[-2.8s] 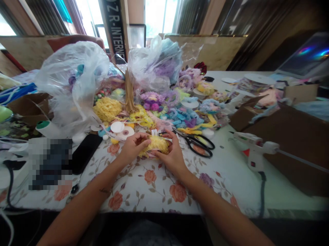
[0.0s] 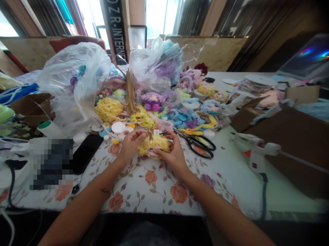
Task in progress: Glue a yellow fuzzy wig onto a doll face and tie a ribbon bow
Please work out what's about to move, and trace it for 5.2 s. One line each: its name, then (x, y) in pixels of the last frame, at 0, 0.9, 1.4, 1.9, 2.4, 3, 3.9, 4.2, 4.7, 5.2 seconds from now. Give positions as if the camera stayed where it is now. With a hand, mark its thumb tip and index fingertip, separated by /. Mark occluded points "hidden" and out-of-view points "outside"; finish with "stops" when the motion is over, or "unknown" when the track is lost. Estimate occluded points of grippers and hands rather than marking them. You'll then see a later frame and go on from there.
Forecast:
doll head with yellow fuzzy hair: (155, 145) (157, 146) (156, 147) (157, 146) (157, 146) (158, 150) (156, 153) (157, 153) (157, 153) (155, 146)
left hand: (147, 135)/(146, 135) (151, 144)/(147, 133) (151, 144)/(147, 135) (151, 143)/(146, 137) (151, 142)/(147, 135) (158, 150)/(156, 143) (160, 152)/(158, 150) (159, 151)/(157, 149) (160, 152)/(156, 150) (151, 139)/(147, 133)
right hand: (154, 149)/(166, 131) (153, 152)/(166, 131) (153, 153)/(165, 131) (153, 152)/(165, 131) (153, 151)/(167, 130) (166, 143)/(164, 138) (157, 141)/(157, 147) (158, 141)/(157, 146) (157, 141)/(158, 149) (155, 151)/(161, 134)

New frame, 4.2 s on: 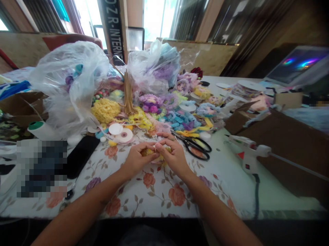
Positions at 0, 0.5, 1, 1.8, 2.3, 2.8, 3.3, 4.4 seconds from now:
doll head with yellow fuzzy hair: (155, 155) (155, 155) (153, 148) (152, 150) (151, 149) (151, 150) (151, 150) (153, 146)
left hand: (158, 153)/(156, 151) (158, 155)/(155, 152) (150, 141)/(145, 135) (149, 143)/(143, 139) (141, 136)/(141, 132) (145, 142)/(144, 140) (145, 142)/(144, 141) (141, 135)/(143, 134)
right hand: (157, 143)/(155, 149) (156, 143)/(157, 151) (153, 154)/(159, 135) (152, 156)/(158, 138) (153, 153)/(159, 137) (151, 156)/(158, 138) (150, 156)/(157, 138) (156, 149)/(162, 136)

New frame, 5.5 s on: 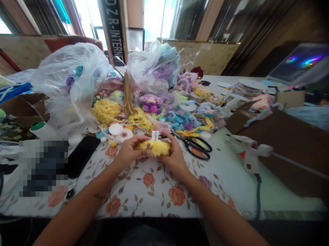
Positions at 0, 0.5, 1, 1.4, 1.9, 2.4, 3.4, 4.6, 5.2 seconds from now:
doll head with yellow fuzzy hair: (154, 148) (154, 148) (153, 148) (148, 148) (130, 131) (142, 138) (147, 142) stops
white hot glue gun: (251, 150) (251, 150) (251, 150) (251, 150) (251, 150) (251, 150) (251, 150) (253, 149) (175, 154)
small brown ornament: hidden hidden hidden hidden hidden hidden (155, 148) (139, 134) (137, 137)
left hand: (151, 152)/(149, 139) (152, 155)/(151, 139) (144, 139)/(144, 137) (148, 146)/(142, 134) (124, 126)/(124, 126) (141, 138)/(133, 127) (153, 150)/(152, 139) (138, 135)/(137, 132) (137, 135)/(138, 137)
right hand: (154, 155)/(163, 132) (156, 154)/(165, 131) (153, 153)/(161, 133) (163, 142)/(166, 136) (169, 137)/(167, 137) (151, 136)/(151, 135) (158, 152)/(159, 148) (239, 158)/(251, 163) (163, 165)/(160, 164)

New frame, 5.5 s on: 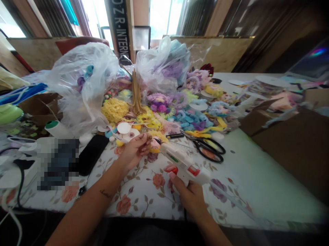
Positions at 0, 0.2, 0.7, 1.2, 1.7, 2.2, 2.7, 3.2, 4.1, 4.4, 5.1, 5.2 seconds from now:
right hand: (171, 172)/(168, 170) (170, 171)/(169, 173) (170, 170)/(169, 177) (171, 170)/(169, 177) (170, 171)/(170, 180) (171, 171)/(170, 178) (170, 171)/(170, 181) (170, 172)/(168, 180) (169, 172)/(169, 181) stops

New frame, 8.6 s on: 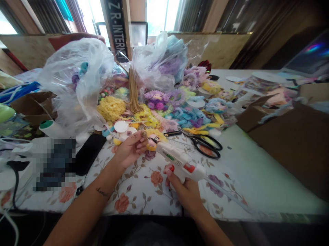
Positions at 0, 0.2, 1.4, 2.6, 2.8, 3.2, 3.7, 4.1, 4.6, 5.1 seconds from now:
doll head with yellow fuzzy hair: (154, 140) (154, 140) (154, 140) (154, 140) (154, 140) (154, 140) (160, 143) (165, 148) (175, 149) (172, 149)
white hot glue gun: (180, 161) (178, 165) (271, 148) stops
small brown ornament: (144, 135) (143, 134) (147, 136) (159, 147) (166, 143) (179, 135) (186, 134) (184, 135) (182, 137) (181, 138)
left hand: (143, 132)/(143, 136) (145, 132)/(144, 135) (146, 135)/(148, 134) (161, 158)/(157, 155) (151, 139)/(151, 132) (150, 135)/(142, 124) (160, 141)/(151, 123) (161, 153)/(153, 130) (168, 153)/(163, 136) (165, 154)/(169, 146)
right hand: (167, 169)/(167, 179) (167, 172)/(167, 185) (262, 165)/(273, 177) (159, 158)/(162, 150) (161, 151)/(166, 142) (181, 133)/(182, 131) (190, 130)/(190, 129) (189, 132)/(189, 130) (187, 135)/(185, 132) (185, 137)/(184, 132)

